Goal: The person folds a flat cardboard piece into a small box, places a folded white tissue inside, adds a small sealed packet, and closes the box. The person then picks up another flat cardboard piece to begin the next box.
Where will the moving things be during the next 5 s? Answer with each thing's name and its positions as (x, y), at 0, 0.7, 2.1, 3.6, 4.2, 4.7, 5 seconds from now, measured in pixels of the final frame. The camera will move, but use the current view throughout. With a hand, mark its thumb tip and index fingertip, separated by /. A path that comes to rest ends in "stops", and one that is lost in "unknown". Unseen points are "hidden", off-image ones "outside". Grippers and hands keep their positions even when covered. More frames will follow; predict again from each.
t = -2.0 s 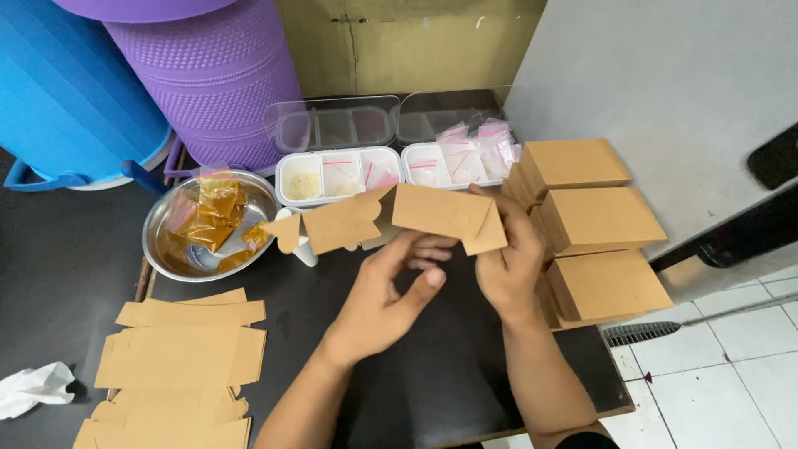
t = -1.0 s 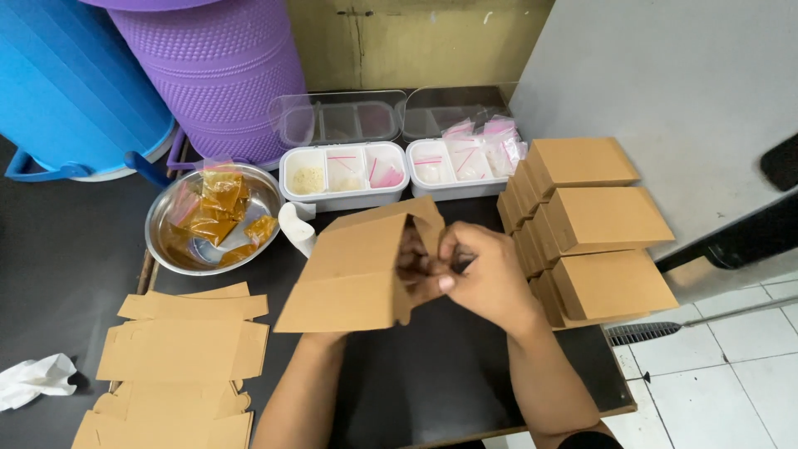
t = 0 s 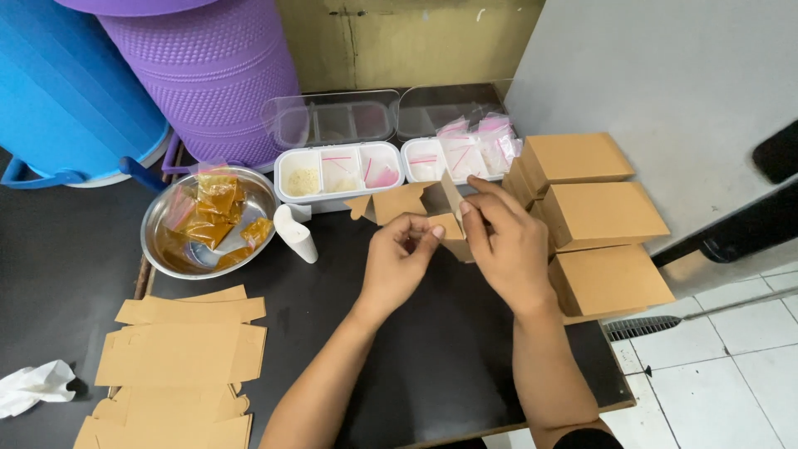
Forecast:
brown cardboard box: (418, 210) (373, 254) (383, 244) (397, 223) (400, 231) (402, 227) (401, 218)
left hand: (442, 231)/(439, 234) (445, 227)/(446, 228) (440, 227)/(438, 225) (318, 218)/(341, 189) (377, 265)/(401, 225) (409, 233)/(419, 224) (411, 234)/(425, 222)
right hand: (470, 202)/(467, 205) (448, 219)/(445, 216) (446, 225)/(440, 219) (437, 243)/(472, 181) (465, 222)/(486, 231) (427, 259)/(438, 231) (424, 245)/(442, 230)

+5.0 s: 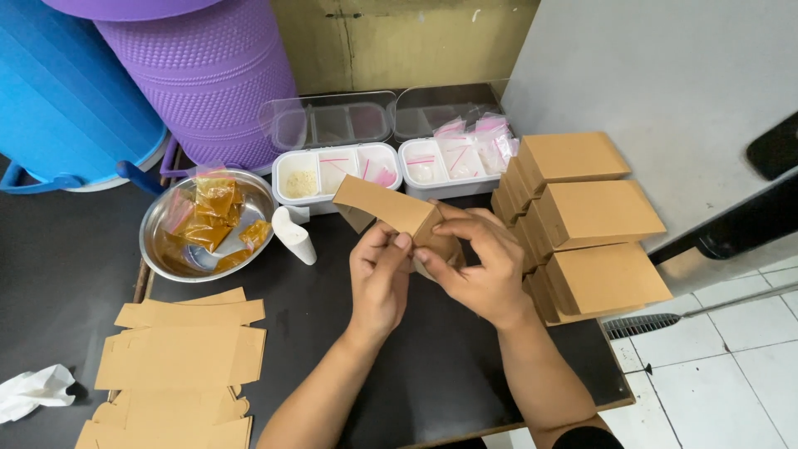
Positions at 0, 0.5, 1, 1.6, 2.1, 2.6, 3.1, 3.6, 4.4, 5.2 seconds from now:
brown cardboard box: (397, 218) (386, 231) (393, 227) (390, 228) (372, 241) (373, 239) (381, 230) (364, 201) (379, 221) (415, 255)
left hand: (407, 234)/(421, 223) (427, 239)/(423, 237) (428, 244)/(424, 237) (432, 244)/(427, 241) (417, 241)/(417, 247) (424, 245)/(425, 245) (426, 259)/(420, 239) (350, 214)/(357, 218) (378, 215)/(383, 223) (446, 241)/(446, 238)
right hand: (420, 246)/(438, 230) (436, 238)/(436, 229) (454, 224)/(448, 224) (443, 228)/(443, 223) (436, 231)/(436, 226) (426, 258)/(435, 241) (427, 255)/(434, 240) (412, 281)/(418, 211) (402, 275)/(405, 223) (446, 238)/(439, 236)

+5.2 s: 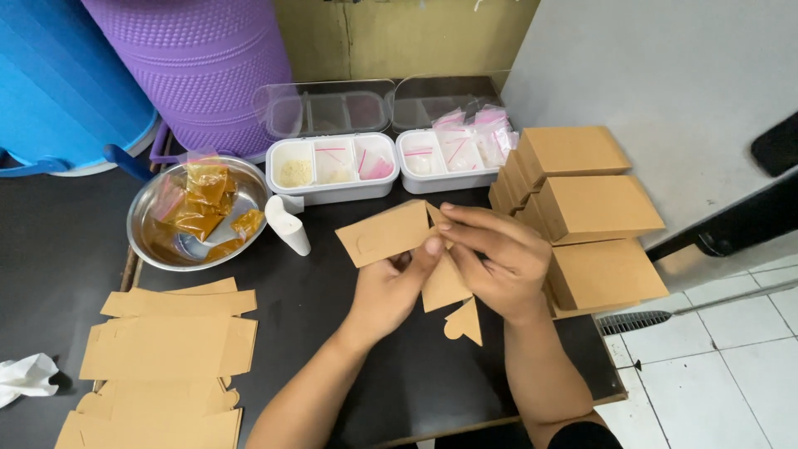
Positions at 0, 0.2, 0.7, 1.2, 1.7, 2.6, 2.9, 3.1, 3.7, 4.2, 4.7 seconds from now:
brown cardboard box: (414, 247) (406, 249) (366, 235) (383, 227) (385, 228) (405, 225) (407, 208) (403, 207) (396, 202) (405, 209) (400, 193)
left hand: (446, 233)/(446, 231) (437, 223)/(439, 242) (443, 236)/(427, 229) (417, 243)/(411, 229) (425, 244)/(413, 230) (414, 215)/(415, 204) (418, 215)/(430, 198) (408, 204)/(427, 199) (409, 230)/(406, 206) (396, 216)/(402, 203) (406, 217)/(411, 207)
right hand: (446, 231)/(439, 227) (448, 231)/(439, 226) (439, 231)/(441, 225) (459, 210)/(465, 212) (463, 209)/(469, 211) (441, 212)/(461, 204) (450, 199)/(471, 198) (439, 203)/(452, 201) (416, 271)/(418, 238) (416, 287)/(423, 255) (426, 230)/(439, 233)

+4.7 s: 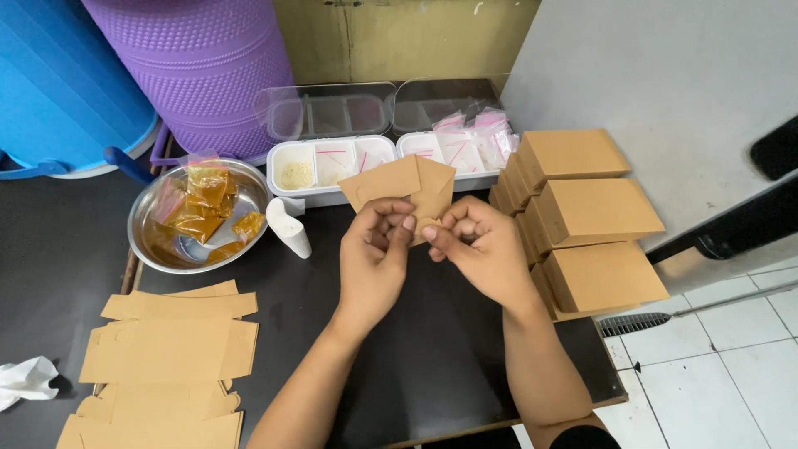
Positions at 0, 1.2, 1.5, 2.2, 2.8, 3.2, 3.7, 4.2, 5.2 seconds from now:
brown cardboard box: (401, 193) (387, 198) (387, 195) (386, 210) (392, 208) (408, 216) (392, 216) (380, 229) (377, 262)
left hand: (407, 217)/(412, 207) (423, 231)/(421, 217) (426, 235)/(423, 220) (428, 236)/(419, 215) (320, 210)/(319, 183) (352, 202)/(331, 178) (445, 232)/(399, 188) (419, 215)/(421, 207) (423, 235)/(422, 225)
right hand: (427, 230)/(440, 233) (451, 212)/(455, 218) (448, 216)/(457, 218) (440, 231)/(456, 222) (437, 213)/(465, 167) (465, 204)/(457, 190) (442, 213)/(432, 194) (431, 218)/(443, 191) (439, 202)/(436, 210)

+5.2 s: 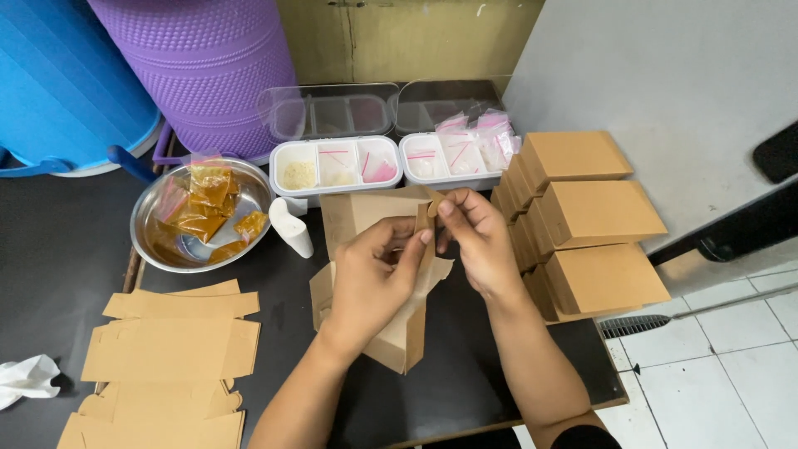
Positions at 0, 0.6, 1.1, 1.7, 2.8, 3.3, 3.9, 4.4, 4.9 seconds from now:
brown cardboard box: (380, 262) (400, 249) (400, 242) (398, 249) (413, 218) (404, 222) (414, 211) (394, 184) (412, 209)
left hand: (427, 235)/(426, 225) (418, 223)/(415, 218) (414, 226)/(413, 222) (418, 233)/(417, 217) (426, 232)/(419, 209) (423, 237)/(418, 216) (436, 242)/(425, 217) (418, 244)/(428, 247) (454, 292)/(450, 227)
right hand: (442, 203)/(439, 210) (440, 209)/(441, 216) (430, 217)/(436, 220) (431, 229)/(446, 219) (445, 228)/(456, 233) (451, 229)/(460, 221) (445, 236)/(486, 234) (441, 228)/(464, 197) (444, 275)/(449, 261)

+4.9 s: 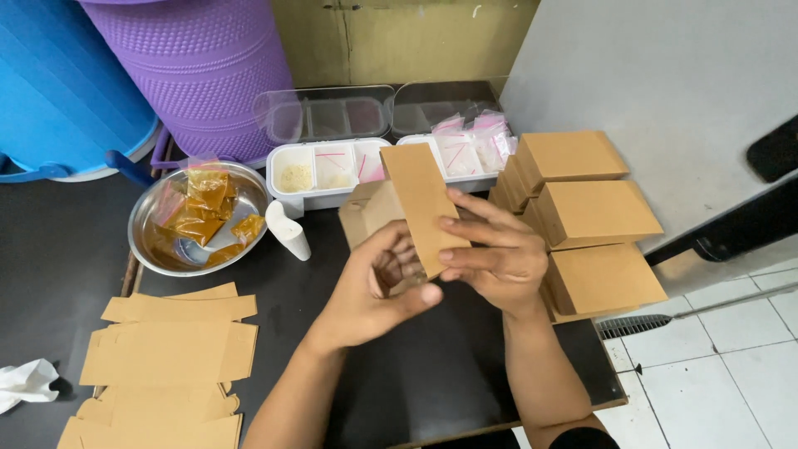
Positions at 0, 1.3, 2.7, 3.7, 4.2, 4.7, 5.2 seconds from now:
brown cardboard box: (405, 210) (375, 218) (386, 216) (386, 227) stops
folded white tissue: (287, 229) (287, 229) (287, 229) (287, 229) (287, 229) (287, 229) (274, 240)
left hand: (447, 293)/(442, 227) (422, 255)/(430, 257) (322, 256)/(315, 247) (335, 246)/(328, 225) (307, 307)/(299, 278) (302, 256)/(245, 250) (277, 257)/(242, 246)
right hand: (437, 275)/(442, 261) (448, 269)/(453, 201) (430, 202)/(430, 180) (464, 214)/(446, 197) (363, 329)/(359, 302) (334, 281)/(333, 307) (333, 291)/(323, 293)

